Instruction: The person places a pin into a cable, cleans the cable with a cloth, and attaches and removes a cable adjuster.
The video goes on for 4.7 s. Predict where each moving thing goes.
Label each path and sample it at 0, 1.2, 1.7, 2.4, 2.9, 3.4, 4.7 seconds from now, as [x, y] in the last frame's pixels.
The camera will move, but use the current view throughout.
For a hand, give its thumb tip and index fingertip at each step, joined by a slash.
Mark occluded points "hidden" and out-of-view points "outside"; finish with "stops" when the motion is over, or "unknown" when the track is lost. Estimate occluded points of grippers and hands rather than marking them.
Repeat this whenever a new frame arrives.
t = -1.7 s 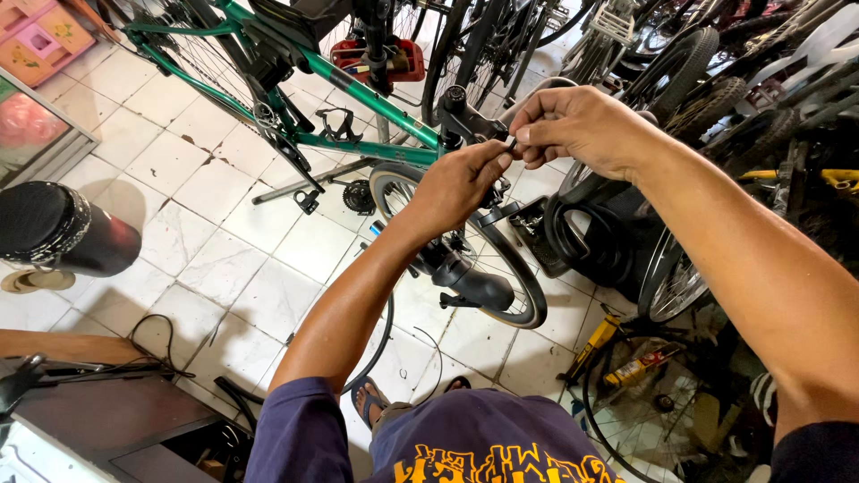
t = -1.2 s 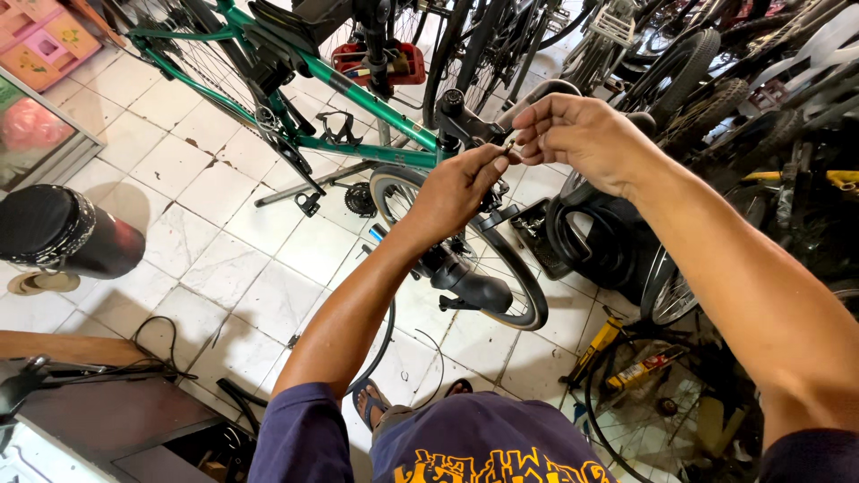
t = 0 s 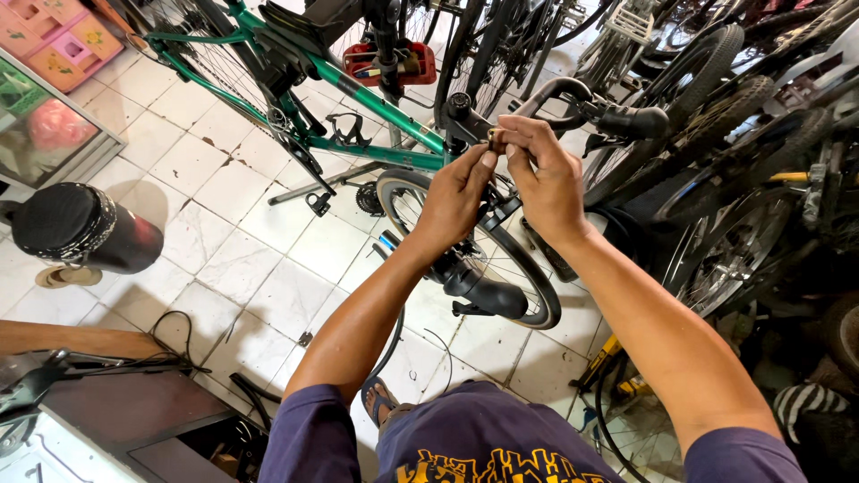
left hand: [490, 157]/[505, 151] [499, 165]/[512, 159] [500, 166]/[510, 157] [504, 169]/[513, 159] [498, 168]/[507, 163] [499, 166]/[506, 159] [509, 182]/[506, 191]
right hand: [517, 148]/[503, 119] [507, 130]/[506, 121] [505, 132]/[505, 122] [501, 136]/[503, 125] [502, 144]/[496, 128] [506, 149]/[500, 131] [500, 161]/[508, 111]

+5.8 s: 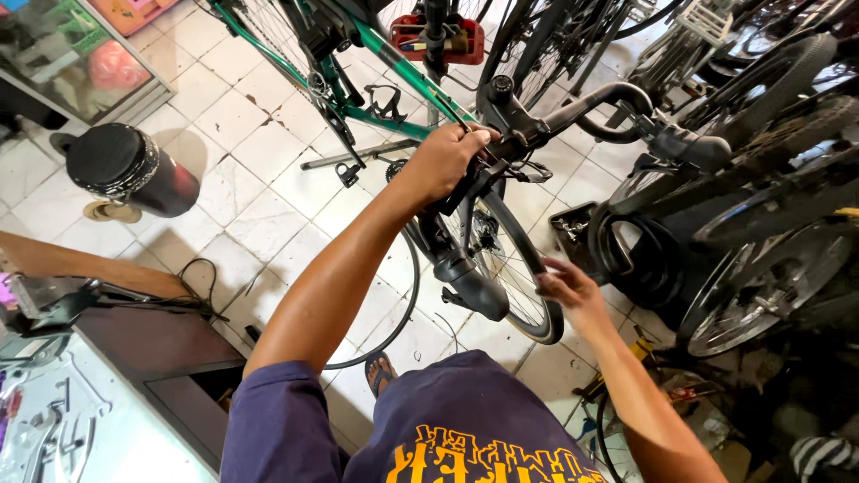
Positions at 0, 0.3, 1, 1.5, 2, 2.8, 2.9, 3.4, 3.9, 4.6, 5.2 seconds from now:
black brake cable: [467, 130] [467, 155] [453, 163] [430, 164] [457, 167] [454, 174] stops
black and red cable adjuster tool: hidden [397, 227] [388, 255] [402, 265] [410, 257] [329, 343] [299, 352] [136, 443] [84, 468] [72, 424] [61, 399]
left hand: [485, 143]/[498, 145] [457, 157]/[447, 179] [433, 177]/[443, 164] [424, 192]/[434, 165] [429, 187]/[435, 161] [318, 296]/[332, 284] [285, 305]/[301, 292] [97, 412]/[116, 391] [38, 466]/[51, 446] [28, 436]/[41, 420] [28, 372]/[44, 353]
right hand: [545, 277]/[546, 261] [514, 313]/[514, 302] [511, 198]/[517, 189] [466, 167]/[447, 136] [527, 186]/[528, 150] [434, 343]/[431, 322] [398, 342]/[395, 324] [211, 350]/[211, 336] outside outside outside

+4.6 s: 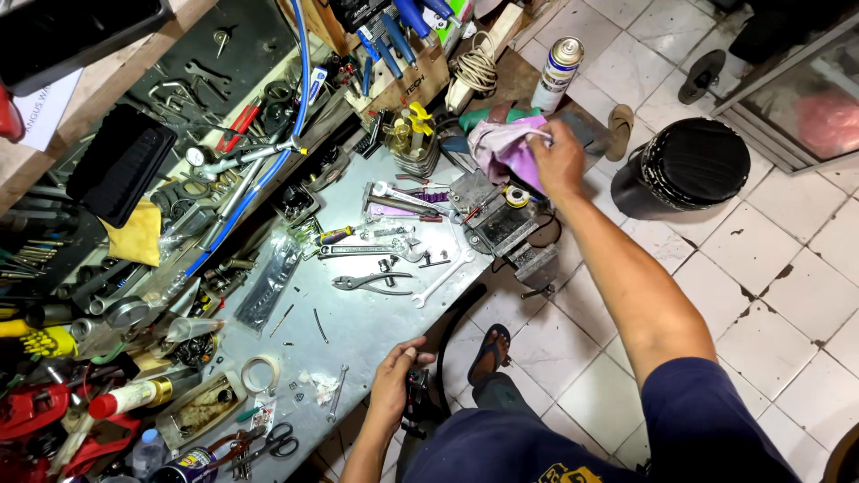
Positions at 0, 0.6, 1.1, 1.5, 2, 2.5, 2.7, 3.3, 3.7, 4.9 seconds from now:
purple and white cloth: [510, 148] [710, 365] outside outside outside outside outside outside outside outside
black and red cable adjuster tool: [417, 396] [442, 431] outside outside outside outside outside outside outside outside
left hand: [411, 350]/[425, 341] [473, 399]/[492, 395] outside outside outside outside outside outside outside outside
right hand: [532, 137]/[537, 137] outside outside outside outside outside outside outside outside outside

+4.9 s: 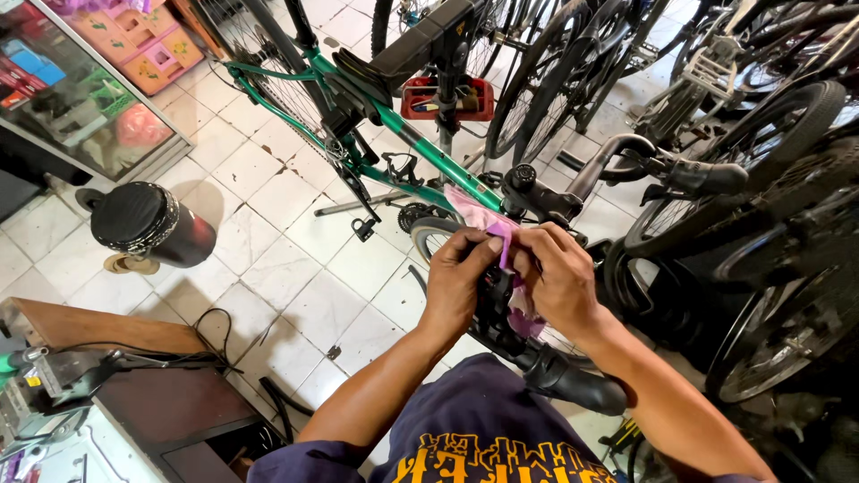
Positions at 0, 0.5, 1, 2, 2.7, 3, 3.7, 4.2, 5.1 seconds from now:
black brake cable: [494, 236] [500, 240] [505, 240] [527, 211] [617, 231] [645, 248] [655, 264] [657, 268] [650, 272]
purple and white cloth: [505, 252] [527, 245] [557, 291] hidden hidden hidden hidden hidden hidden
black and red cable adjuster tool: [491, 295] [486, 296] [481, 290] [546, 265] [688, 264] [719, 265] stops
left hand: [500, 240]/[493, 239] [497, 240]/[493, 246] [488, 233]/[484, 245] [535, 211]/[531, 224] [604, 239]/[620, 227] [627, 249]/[638, 242] [637, 269]/[655, 262] [637, 270]/[655, 264] [644, 275]/[644, 279]
right hand: [510, 248]/[511, 242] [556, 232]/[566, 237] [596, 259]/[606, 267] [541, 300]/[537, 292] [686, 287]/[684, 262] [736, 286]/[739, 263] [757, 274]/[753, 255] [757, 270]/[753, 249] [747, 260]/[733, 250]

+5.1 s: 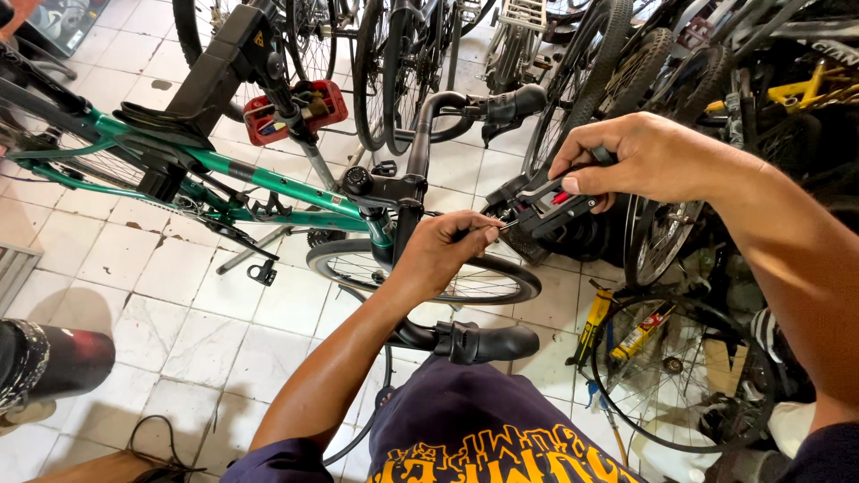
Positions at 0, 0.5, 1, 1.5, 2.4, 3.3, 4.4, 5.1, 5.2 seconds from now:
black brake cable: [497, 229] [493, 230] [496, 232] [491, 233] [485, 229] [466, 226] [459, 219] stops
black and red cable adjuster tool: [550, 201] [541, 200] [543, 204] [537, 206] [527, 208] [517, 206] [503, 198] stops
left hand: [496, 232]/[501, 235] [491, 232]/[496, 235] [492, 235]/[499, 236] [492, 235]/[495, 242] [487, 236]/[491, 233] [479, 233]/[477, 242] [471, 226]/[461, 239] [471, 226]/[467, 234] [469, 225]/[466, 233]
right hand: [568, 187]/[557, 181] [560, 190]/[550, 172] [561, 193]/[552, 184] [553, 197]/[547, 187] [564, 213]/[554, 182] [570, 189]/[552, 158] [551, 157]/[549, 151] [558, 168]/[548, 152] [567, 173]/[552, 125]

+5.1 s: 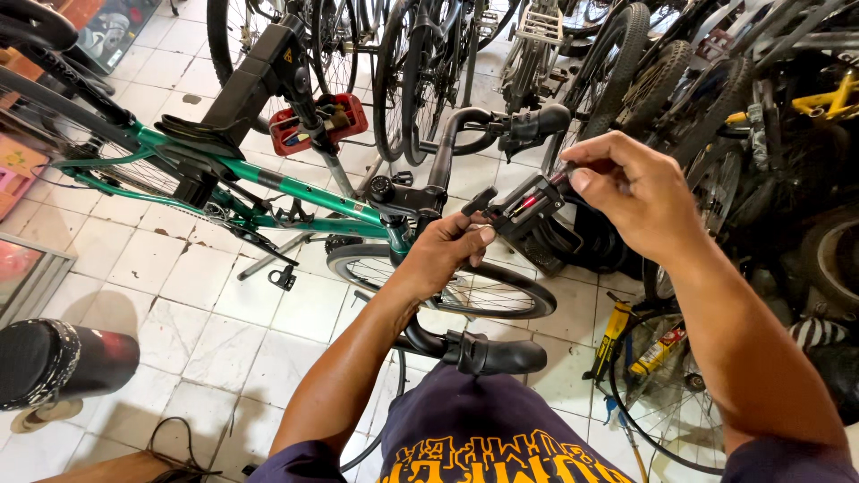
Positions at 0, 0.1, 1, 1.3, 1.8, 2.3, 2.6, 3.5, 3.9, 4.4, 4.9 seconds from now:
black brake cable: [479, 225] [478, 225] [478, 222] [475, 219] [477, 222] [477, 219] [478, 217] [469, 217] [472, 215] [470, 208] [471, 206]
black and red cable adjuster tool: [523, 205] [523, 204] [519, 191] [516, 190] [519, 196] [515, 190] [518, 187] [511, 182] [513, 180] [506, 175] [506, 178]
left hand: [491, 232]/[487, 240] [489, 232]/[486, 240] [485, 231]/[494, 213] [479, 230]/[487, 209] [482, 232]/[490, 215] [483, 228]/[492, 211] [486, 225]/[492, 206] [476, 225]/[481, 192] [478, 222]/[483, 193] [479, 216]/[482, 192] [480, 208]/[483, 197]
right hand: [577, 176]/[568, 160] [586, 181]/[572, 134] [527, 201]/[522, 194] [553, 188]/[563, 158] [576, 161]/[571, 132] [563, 167]/[562, 150] [572, 149]/[570, 137] [559, 154]/[555, 120] [573, 128]/[545, 118] [538, 153]/[522, 157] [525, 159]/[519, 162]

